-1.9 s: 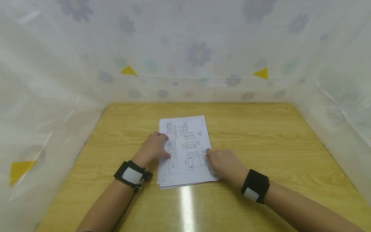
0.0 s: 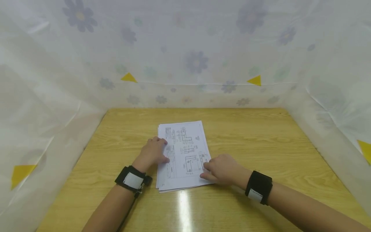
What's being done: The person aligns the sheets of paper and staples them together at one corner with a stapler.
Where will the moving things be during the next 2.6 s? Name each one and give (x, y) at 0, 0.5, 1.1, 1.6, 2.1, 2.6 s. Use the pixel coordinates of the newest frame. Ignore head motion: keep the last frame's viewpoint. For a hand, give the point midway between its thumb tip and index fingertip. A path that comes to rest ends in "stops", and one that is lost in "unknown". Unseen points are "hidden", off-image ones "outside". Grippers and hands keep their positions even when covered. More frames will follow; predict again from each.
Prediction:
small gray stapler: (210, 171) (213, 173) (218, 172) (225, 169) (230, 166) (236, 163)
right hand: (209, 176) (219, 176) (224, 175) (230, 171) (235, 168) (241, 164)

